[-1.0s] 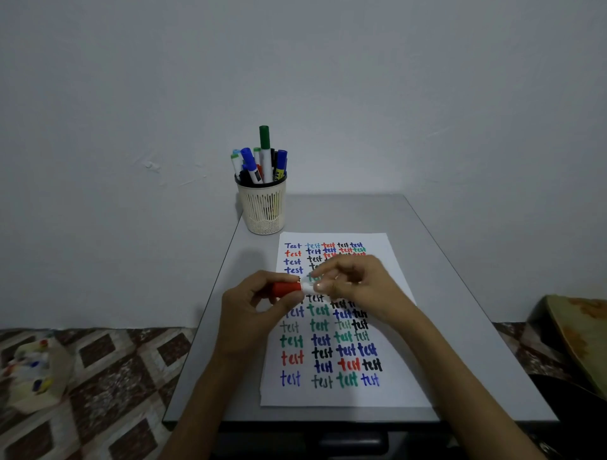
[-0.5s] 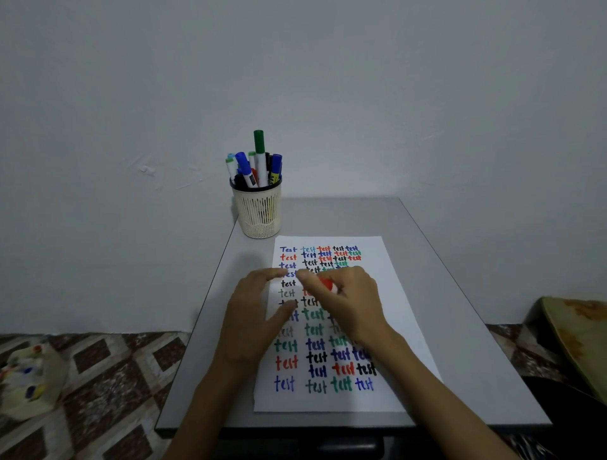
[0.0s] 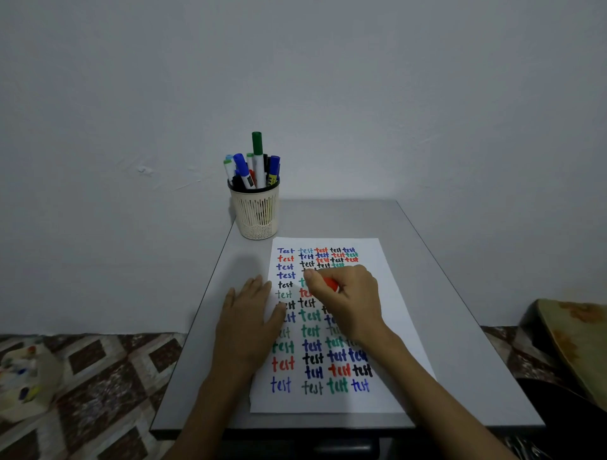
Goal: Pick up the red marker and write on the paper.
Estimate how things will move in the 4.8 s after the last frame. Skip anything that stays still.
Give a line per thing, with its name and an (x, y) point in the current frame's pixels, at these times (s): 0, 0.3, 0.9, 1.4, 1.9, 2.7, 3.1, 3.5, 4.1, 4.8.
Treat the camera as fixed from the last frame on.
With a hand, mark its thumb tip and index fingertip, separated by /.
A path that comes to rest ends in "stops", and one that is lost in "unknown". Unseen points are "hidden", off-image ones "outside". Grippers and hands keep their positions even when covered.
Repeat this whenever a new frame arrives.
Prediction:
red-capped white marker: (333, 286) (327, 252) (271, 137) (266, 165) stops
white paper with colorful writing: (332, 313) (332, 313) (332, 313) (332, 313) (332, 313) (337, 313) (342, 306) (338, 282) stops
left hand: (282, 299)/(267, 270) (282, 300)/(267, 270) (279, 293)/(265, 266) (279, 297)/(267, 268) (272, 292)/(266, 272) (297, 415)/(277, 328) (300, 412)/(281, 315) (300, 353)/(280, 293) (299, 344)/(280, 286) (304, 343)/(279, 280)
right hand: (309, 270)/(328, 302) (316, 243)/(318, 249) (276, 121)/(286, 103) (272, 153)/(279, 118) (378, 294)/(374, 275) (421, 428)/(392, 343) (414, 408)/(392, 333) (398, 347)/(392, 302) (398, 312)/(402, 271) (395, 295)/(406, 257)

